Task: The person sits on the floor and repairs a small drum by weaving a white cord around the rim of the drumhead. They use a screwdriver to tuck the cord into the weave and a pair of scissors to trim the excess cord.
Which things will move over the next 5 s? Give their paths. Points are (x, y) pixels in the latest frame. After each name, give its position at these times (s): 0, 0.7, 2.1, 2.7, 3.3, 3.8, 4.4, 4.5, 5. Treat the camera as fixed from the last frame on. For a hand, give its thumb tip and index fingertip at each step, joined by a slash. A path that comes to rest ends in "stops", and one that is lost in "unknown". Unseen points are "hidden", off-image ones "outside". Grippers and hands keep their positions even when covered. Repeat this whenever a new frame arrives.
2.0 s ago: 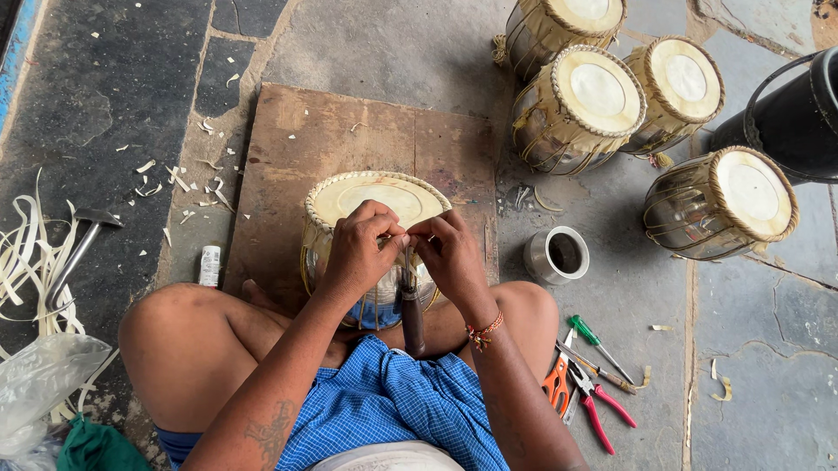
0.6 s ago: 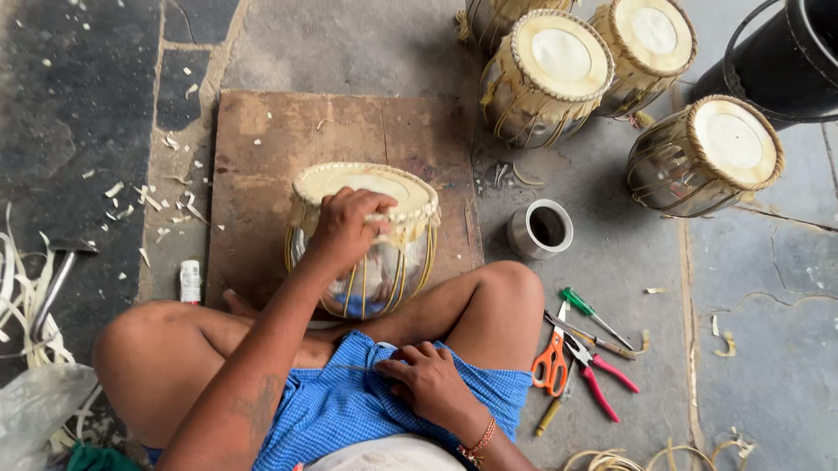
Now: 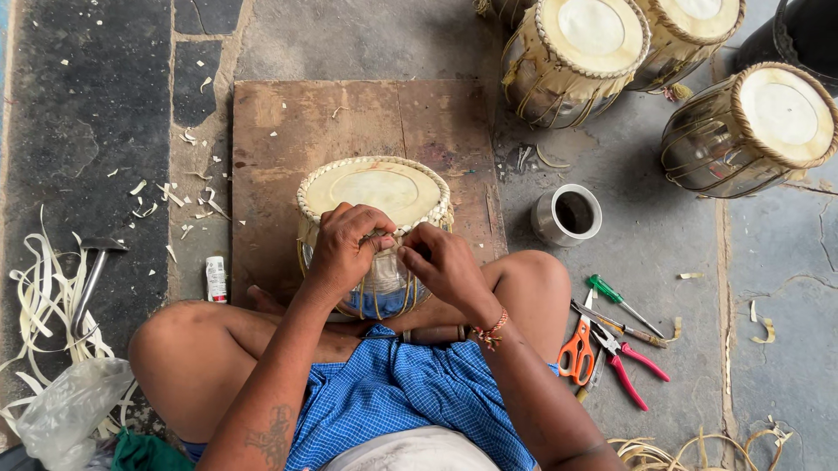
small steel drum with braided rim and yellow lacing: (375, 233) (375, 225) (381, 207) (389, 225) (380, 237) stops
orange-handled scissors: (579, 345) (579, 345) (579, 345) (567, 377) (557, 310) (462, 334) (454, 304) stops
left hand: (392, 241)/(387, 230) (388, 234)/(389, 229) (391, 158)/(392, 154) (445, 189)/(444, 179) (423, 272)/(410, 230) (398, 265)/(398, 254) (397, 265)/(396, 249) (395, 266)/(393, 245) (380, 271)/(378, 260)
right hand: (406, 252)/(415, 251) (393, 261)/(408, 259) (561, 363)/(573, 363) (557, 383)/(548, 385) (563, 368)/(509, 345) (470, 391)/(433, 368) (445, 358)/(421, 352) (442, 356)/(422, 352) (426, 361)/(414, 353)

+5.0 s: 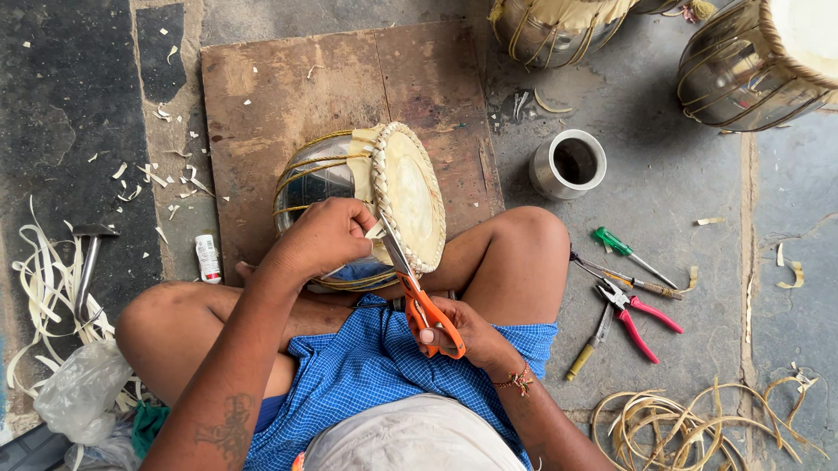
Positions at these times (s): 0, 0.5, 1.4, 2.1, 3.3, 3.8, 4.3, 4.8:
small steel drum with braided rim and yellow lacing: (360, 207) (360, 207) (361, 201) (360, 202) (370, 211) (359, 191) stops
orange-handled scissors: (416, 296) (409, 295) (411, 282) (403, 284) (448, 282) (435, 303) (430, 286) (418, 287)
thin strip of cream drum skin: (376, 230) (367, 233) (367, 223) (372, 230) (258, 163) (243, 164) stops
left hand: (368, 244)/(366, 233) (377, 243)/(362, 236) (377, 228)/(374, 236) (380, 232)/(378, 240) (304, 176)/(305, 178) (396, 209)/(397, 195) (400, 209)/(402, 193) (401, 203)/(392, 202)
right hand: (419, 334)/(411, 324) (405, 336)/(406, 322) (426, 316)/(397, 312) (399, 320)/(392, 317) (421, 311)/(441, 298) (425, 341)/(420, 336) (427, 323)/(418, 327) (402, 323)/(408, 323)

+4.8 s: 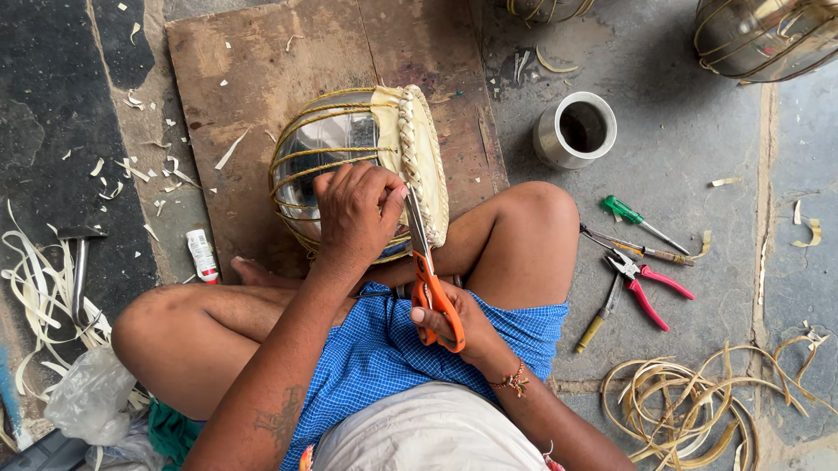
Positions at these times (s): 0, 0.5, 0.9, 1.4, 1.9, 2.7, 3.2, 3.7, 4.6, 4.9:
orange-handled scissors: (427, 275) (426, 276) (424, 276) (420, 282) (419, 280) (423, 280) (422, 284) (412, 284) (402, 291) (448, 267)
left hand: (403, 188)/(393, 188) (403, 191)/(395, 189) (397, 191)/(389, 195) (377, 178)/(368, 181) (388, 192)/(373, 182) (388, 204)/(378, 200) (388, 197)/(377, 198) (376, 211)/(373, 209) (370, 219)/(369, 218) (312, 178)/(309, 192)
right hand: (412, 315)/(419, 312) (410, 314)/(420, 310) (414, 313)/(415, 308) (409, 320)/(417, 315) (401, 313)/(414, 310) (412, 320)/(419, 310) (410, 320)/(418, 311) (405, 328)/(422, 320) (393, 331)/(406, 323) (423, 299)/(437, 283)

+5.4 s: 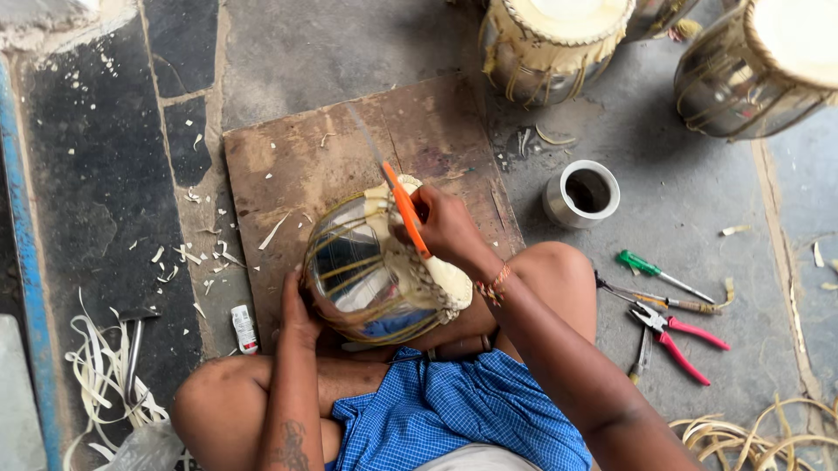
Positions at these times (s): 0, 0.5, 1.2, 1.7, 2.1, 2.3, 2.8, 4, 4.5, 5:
small steel drum with braided rim and yellow lacing: (384, 262) (363, 254) (357, 267) (365, 260) (366, 262) (363, 262) (366, 259) (362, 252) (364, 253) (369, 255)
orange-handled scissors: (395, 190) (446, 249) (456, 347) (443, 327) (450, 344) (469, 339) (468, 314) (429, 273) (430, 271) (456, 340)
left hand: (296, 263)/(319, 255) (285, 275)/(284, 283) (399, 275)/(397, 260) (400, 267)/(396, 258) (393, 282)/(387, 281) (399, 272)/(393, 259) (403, 267)/(398, 258) (404, 255)/(397, 254) (405, 263)/(388, 264) (394, 271)/(388, 270)
right hand: (394, 230)/(412, 212) (436, 268)/(448, 254) (448, 389)/(457, 372) (444, 371)/(442, 370) (447, 388)/(449, 379) (464, 377)/(457, 371) (444, 350)/(457, 334) (417, 303)/(438, 288) (415, 305)/(437, 291) (451, 379)/(458, 367)

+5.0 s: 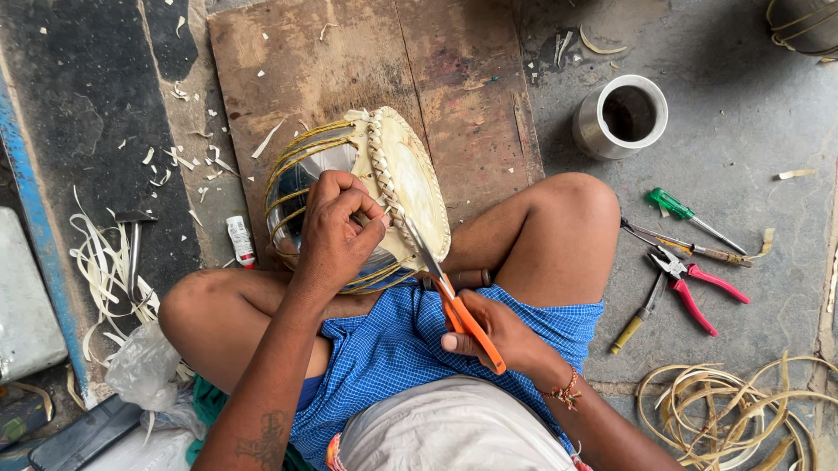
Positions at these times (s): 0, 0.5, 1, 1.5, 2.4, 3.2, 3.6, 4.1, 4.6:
small steel drum with braided rim and yellow lacing: (357, 200) (356, 201) (355, 200) (354, 201) (360, 200) (362, 204) (371, 205) (366, 180) (353, 211)
orange-handled scissors: (450, 298) (425, 276) (423, 278) (432, 290) (425, 276) (422, 306) (430, 103) (432, 141) (439, 235)
left hand: (383, 220)/(377, 219) (384, 222)/(377, 220) (376, 219)/(370, 221) (370, 214)/(365, 183) (373, 203)/(376, 200) (363, 196)/(362, 193) (278, 175)/(272, 184) (286, 173)/(303, 170) (335, 213)/(324, 207)
right hand: (439, 341)/(451, 326) (417, 317)/(422, 311) (427, 321)/(424, 311) (428, 334)/(431, 329) (425, 317)/(422, 314) (414, 346)/(425, 335) (409, 147)/(430, 143) (415, 184)/(427, 159) (432, 263)/(441, 234)

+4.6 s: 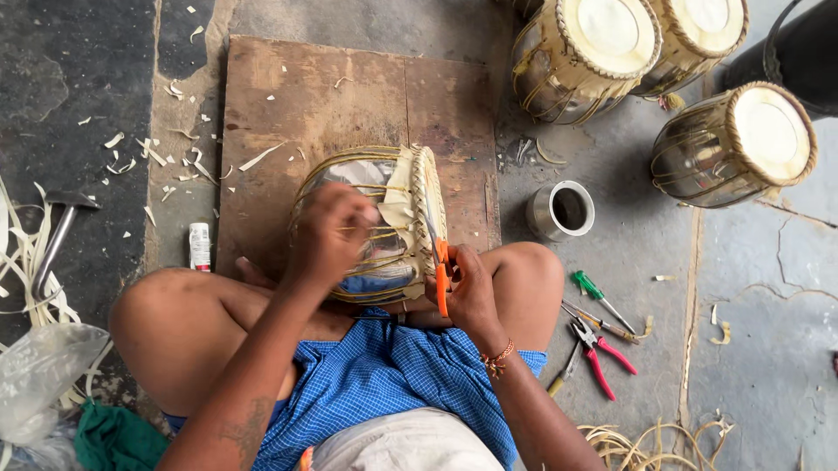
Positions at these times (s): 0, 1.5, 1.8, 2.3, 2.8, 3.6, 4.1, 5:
small steel drum with braided rim and yellow lacing: (368, 225) (391, 224) (393, 220) (393, 217) (400, 215) (402, 211) stops
orange-handled scissors: (440, 258) (453, 309) (440, 296) (430, 285) (422, 281) (423, 265) (419, 268) (413, 272)
left hand: (366, 218)/(357, 211) (415, 224)/(407, 224) (416, 221)/(405, 222) (412, 220)/(402, 223) (413, 222)/(403, 222) (409, 220)/(401, 222) stops
right hand: (430, 281)/(441, 257) (440, 344)/(442, 335) (431, 333)/(426, 330) (419, 313)/(416, 317) (408, 318)/(409, 311) (421, 292)/(404, 303) (417, 293)/(403, 304) (406, 301)/(403, 308)

